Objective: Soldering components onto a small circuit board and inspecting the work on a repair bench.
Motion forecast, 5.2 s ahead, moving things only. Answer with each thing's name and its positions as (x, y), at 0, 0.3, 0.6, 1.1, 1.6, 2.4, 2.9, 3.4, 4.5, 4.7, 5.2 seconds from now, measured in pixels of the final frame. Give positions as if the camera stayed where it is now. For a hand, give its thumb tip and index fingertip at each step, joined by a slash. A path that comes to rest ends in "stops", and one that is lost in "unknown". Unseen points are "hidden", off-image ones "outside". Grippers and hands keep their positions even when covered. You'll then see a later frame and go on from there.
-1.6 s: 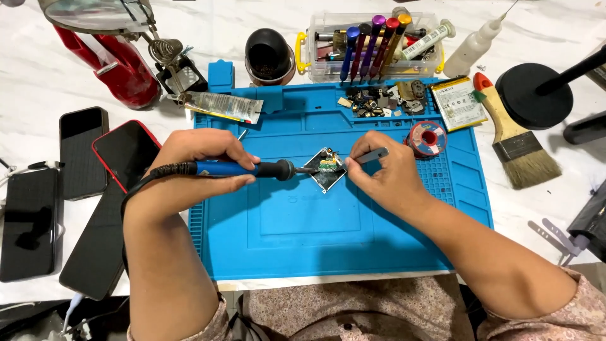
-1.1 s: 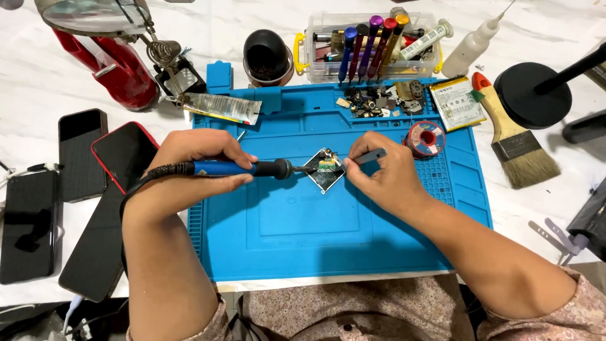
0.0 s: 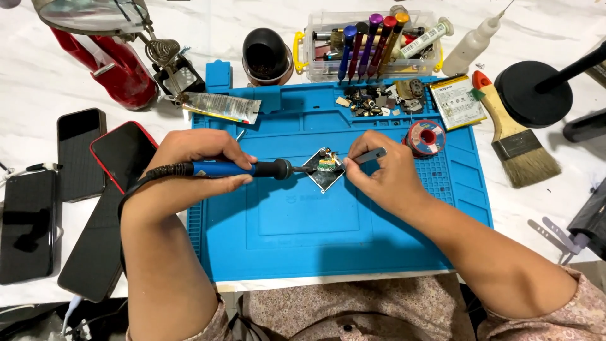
blue and black soldering iron: (241, 169) (241, 169) (243, 168) (243, 169) (245, 169) (246, 170) (247, 169) (248, 170) (244, 173) (238, 172) (219, 157)
metal tweezers: (362, 159) (362, 159) (361, 158) (362, 158) (362, 159) (362, 159) (362, 159) (362, 159) (364, 163) (367, 162) (377, 152)
left hand: (249, 180)/(247, 171) (248, 180)/(245, 172) (251, 179)/(247, 171) (250, 183)/(246, 172) (252, 181)/(247, 173) (255, 182)/(249, 172) (255, 181)/(252, 172) (255, 183)/(250, 173) (251, 182)/(245, 168) (245, 176)/(242, 169) (226, 155)/(223, 158)
right hand: (344, 160)/(353, 162) (345, 159)/(352, 163) (344, 161)/(352, 162) (345, 160)/(353, 162) (346, 160)/(352, 162) (345, 160)/(352, 163) (345, 161)/(352, 162) (346, 161)/(352, 163) (346, 164)/(353, 169) (351, 163)/(356, 166) (357, 155)/(367, 155)

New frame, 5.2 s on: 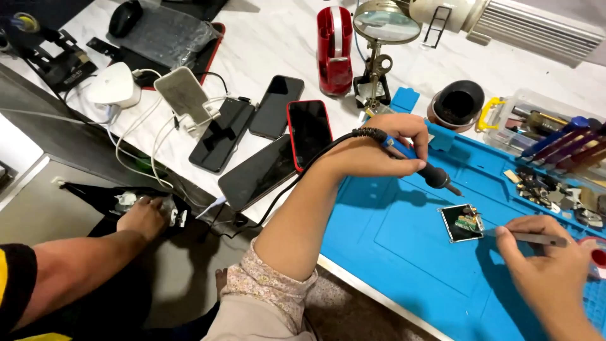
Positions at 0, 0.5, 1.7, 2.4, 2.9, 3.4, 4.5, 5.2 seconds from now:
blue and black soldering iron: (415, 161) (415, 164) (419, 178) (420, 178) stops
metal tweezers: (526, 237) (524, 236) (521, 235) (514, 234) stops
small green circuit board: (467, 223) (467, 223) (479, 219) stops
left hand: (420, 162)/(420, 163) (430, 158)/(413, 158) (436, 179)/(424, 181) (436, 179)/(423, 182) (432, 180)/(422, 182) (436, 179)/(423, 181) stops

